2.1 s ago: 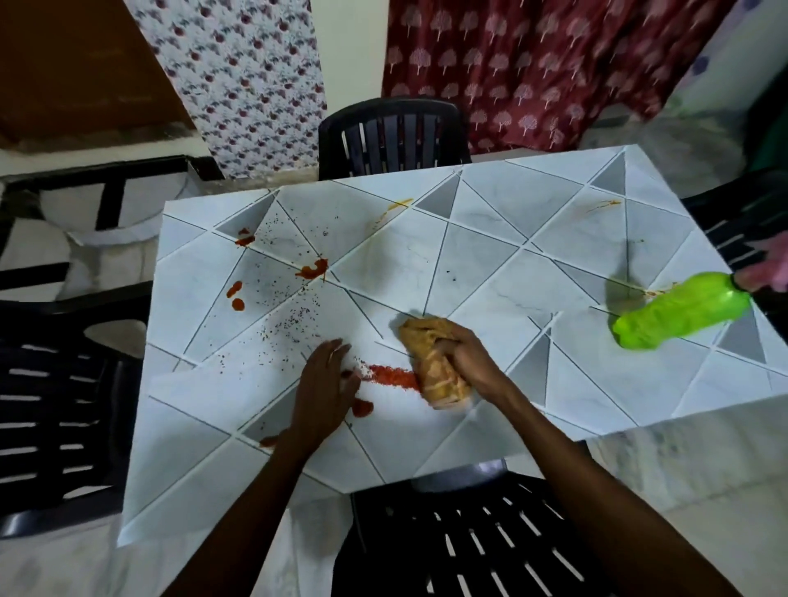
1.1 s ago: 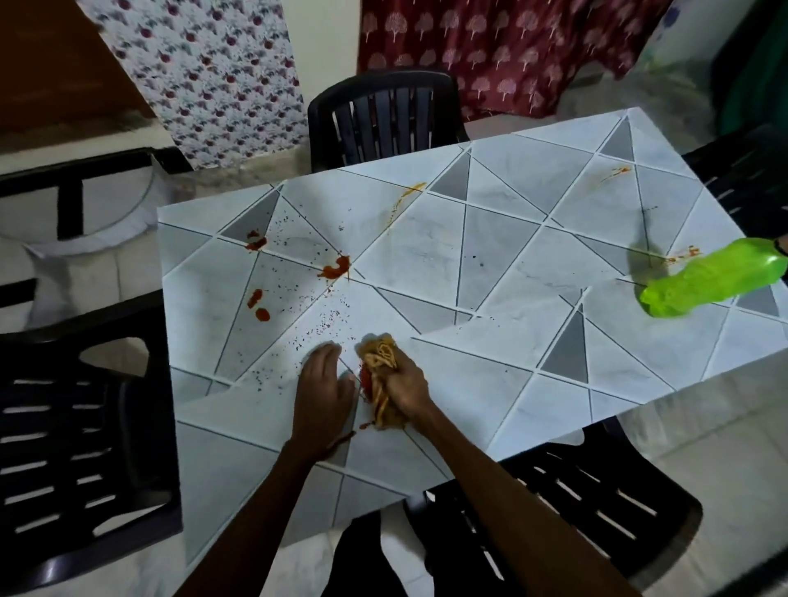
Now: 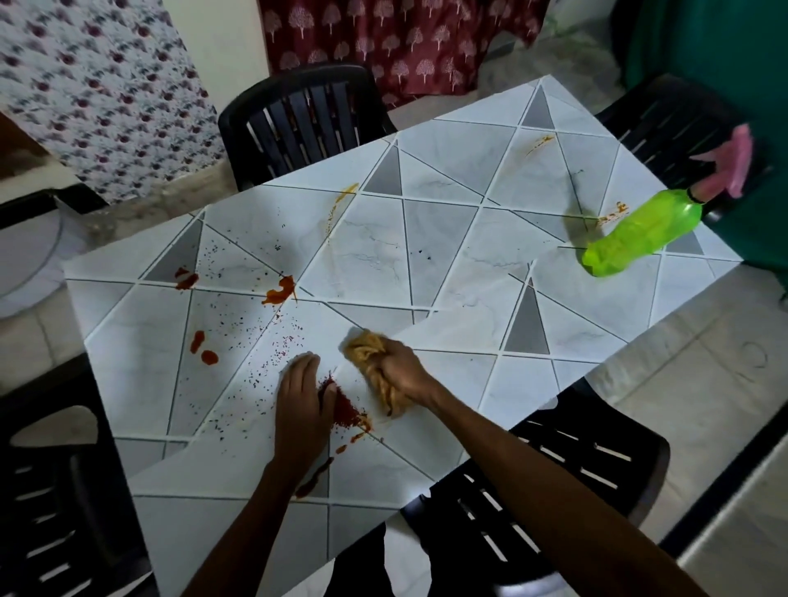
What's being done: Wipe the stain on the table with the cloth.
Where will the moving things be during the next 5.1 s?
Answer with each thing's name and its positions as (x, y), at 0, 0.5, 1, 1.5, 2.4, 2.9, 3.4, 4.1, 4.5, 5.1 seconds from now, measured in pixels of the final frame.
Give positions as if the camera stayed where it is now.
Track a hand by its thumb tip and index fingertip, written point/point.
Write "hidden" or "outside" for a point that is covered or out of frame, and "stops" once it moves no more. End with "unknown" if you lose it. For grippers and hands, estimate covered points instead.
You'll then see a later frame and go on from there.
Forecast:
yellow-orange cloth: (374, 372) (519, 366) (370, 403) (204, 220) (263, 365) (245, 222) (306, 370) (164, 287) (227, 384) (157, 381)
left hand: (328, 382)/(315, 362) (338, 391)/(324, 368) (290, 396)/(280, 375) (200, 382)/(160, 367) (195, 383)/(157, 366) (198, 387)/(158, 368) (207, 392)/(176, 375) (186, 417)/(159, 403) (176, 456)/(154, 430) (191, 500)/(161, 480)
right hand: (368, 354)/(361, 343) (522, 355)/(510, 342) (362, 395)/(358, 373) (214, 226)/(213, 220) (270, 374)/(256, 365) (260, 232)/(246, 219) (311, 389)/(294, 373) (148, 297)/(156, 284) (242, 401)/(220, 398) (148, 384)/(138, 392)

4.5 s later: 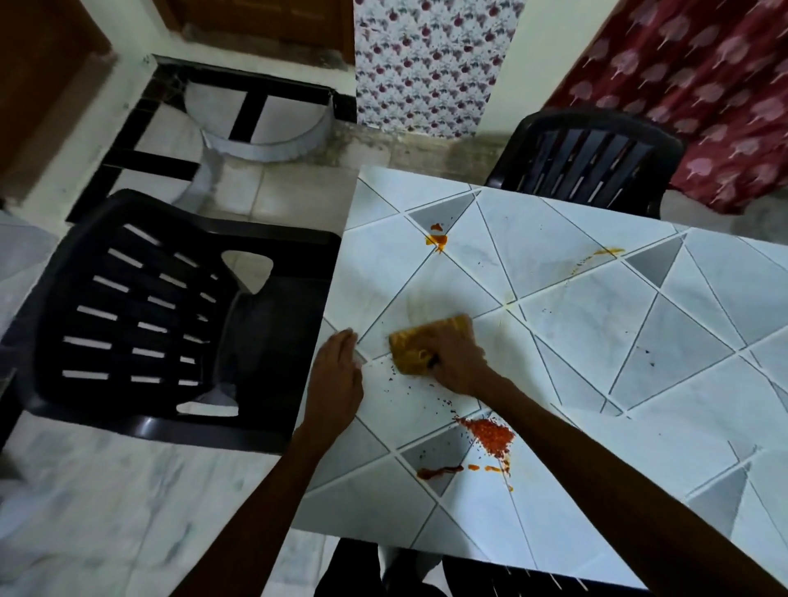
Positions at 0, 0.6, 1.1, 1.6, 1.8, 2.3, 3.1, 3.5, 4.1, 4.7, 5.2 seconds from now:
yellow-orange cloth: (425, 343) (411, 314) (396, 372) (482, 429) (516, 416) (533, 365) (493, 472) (614, 484) (506, 490) (569, 368) (494, 454)
left hand: (354, 367)/(352, 336) (346, 409)/(335, 377) (342, 423)/(325, 387) (402, 449)/(387, 409) (409, 452)/(397, 410) (409, 446)/(398, 406) (414, 460)/(400, 424) (413, 461)/(400, 425) (413, 460)/(399, 426) (408, 432)/(407, 406) (460, 393)/(460, 371)
right hand: (430, 367)/(409, 349) (408, 312)/(390, 310) (394, 398)/(376, 375) (492, 455)/(468, 437) (530, 429)/(509, 404) (521, 382)/(523, 353) (509, 500)/(499, 460) (620, 484)/(616, 471) (507, 490)/(508, 465) (568, 372)/(566, 368) (506, 477)/(489, 450)

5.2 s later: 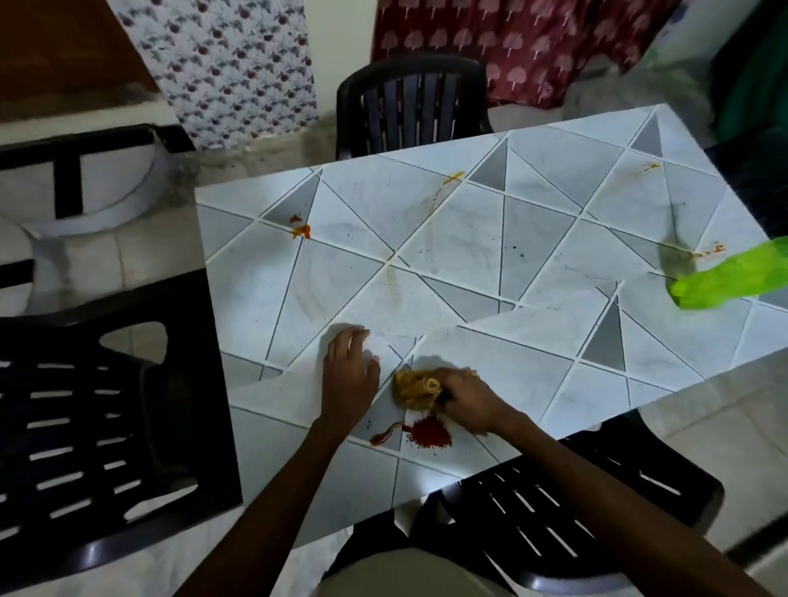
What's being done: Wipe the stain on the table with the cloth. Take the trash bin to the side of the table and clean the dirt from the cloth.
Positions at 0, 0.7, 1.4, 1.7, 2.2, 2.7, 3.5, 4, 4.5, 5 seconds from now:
yellow-orange cloth: (422, 389) (437, 231) (323, 296) (266, 344) (411, 382) (517, 274) (459, 373) outside outside outside
left hand: (372, 354)/(366, 335) (348, 352)/(336, 333) (287, 402)/(262, 382) (282, 418)/(246, 404) (357, 389)/(330, 357) (392, 390)/(382, 359) (388, 447)/(380, 423) outside outside outside
right hand: (438, 402)/(419, 388) (435, 249)/(436, 243) (316, 287)/(304, 272) (285, 370)/(263, 358) (422, 398)/(399, 389) (527, 293)/(519, 283) (474, 392)/(455, 373) outside outside outside

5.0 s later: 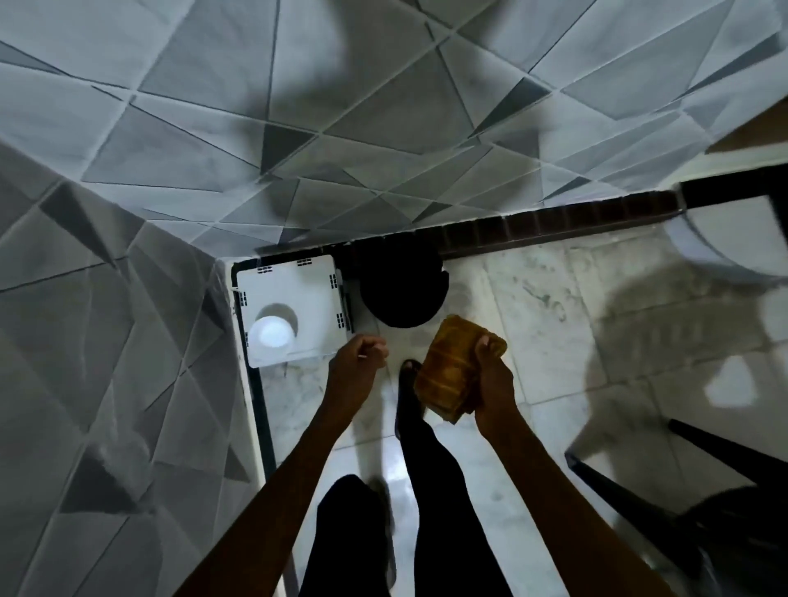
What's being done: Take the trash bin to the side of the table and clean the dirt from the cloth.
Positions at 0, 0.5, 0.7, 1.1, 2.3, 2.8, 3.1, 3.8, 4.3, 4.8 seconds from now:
yellow-orange cloth: (456, 367) (422, 313) (426, 299) (443, 292) outside outside outside outside outside outside
trash bin with black liner: (403, 283) (404, 283) (402, 286) (411, 292) outside outside outside outside outside outside
left hand: (379, 358)/(385, 354) (372, 293)/(356, 284) (369, 291)/(361, 291) (371, 291)/(366, 284) outside outside outside outside outside outside
right hand: (483, 340)/(461, 352) (423, 294)/(433, 293) (427, 281)/(445, 269) (450, 273)/(453, 278) outside outside outside outside outside outside

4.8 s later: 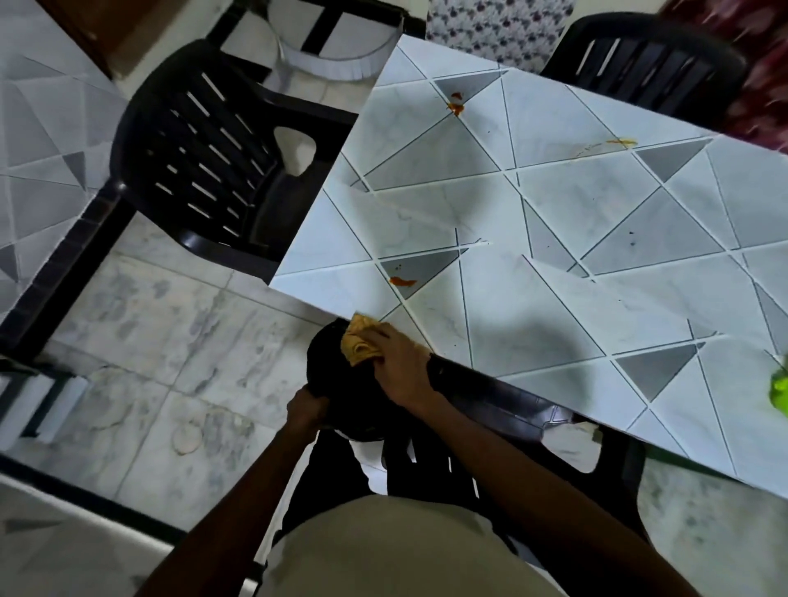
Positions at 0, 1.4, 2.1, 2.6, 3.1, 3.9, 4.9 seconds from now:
yellow-orange cloth: (364, 341) (563, 254) (419, 335) (433, 259) (248, 402) (46, 325) (16, 289)
trash bin with black liner: (357, 384) (372, 385) (368, 386) (365, 385) (283, 389) (37, 350) (24, 308)
left hand: (334, 390)/(324, 397) (340, 405)/(328, 399) (339, 400)/(325, 401) (326, 402)/(317, 400) (226, 424)/(233, 421) outside/(5, 389) outside/(6, 343)
right hand: (372, 355)/(357, 333) (565, 267)/(563, 247) (423, 334)/(415, 321) (426, 275)/(417, 253) (229, 390)/(241, 380) (28, 316)/(47, 317) outside/(36, 284)

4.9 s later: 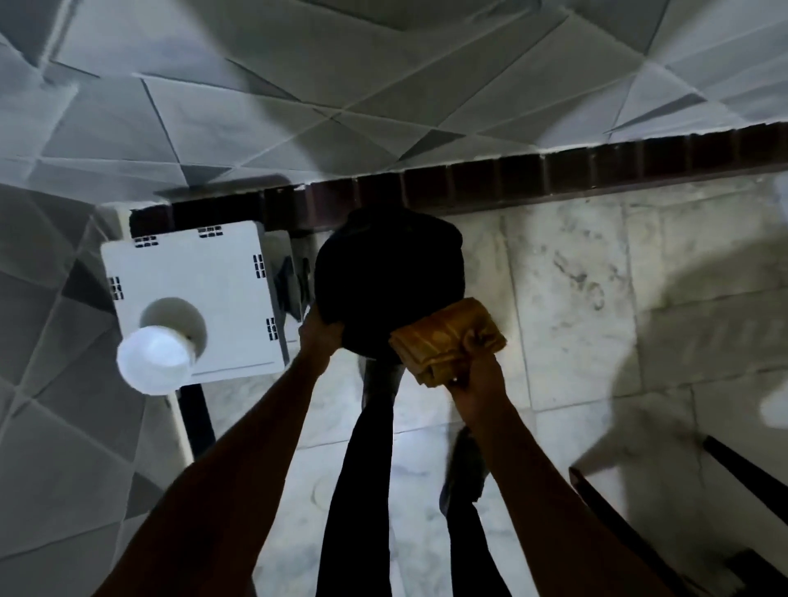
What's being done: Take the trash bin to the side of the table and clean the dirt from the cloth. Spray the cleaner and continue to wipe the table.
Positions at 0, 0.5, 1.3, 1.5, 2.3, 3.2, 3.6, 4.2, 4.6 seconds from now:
yellow-orange cloth: (447, 342) (441, 318) outside hidden hidden hidden hidden hidden hidden
trash bin with black liner: (389, 281) (370, 270) (371, 245) stops
left hand: (347, 322)/(326, 303) (340, 304)/(317, 300) outside unknown
right hand: (468, 318)/(459, 329) (455, 306)/(450, 312) unknown

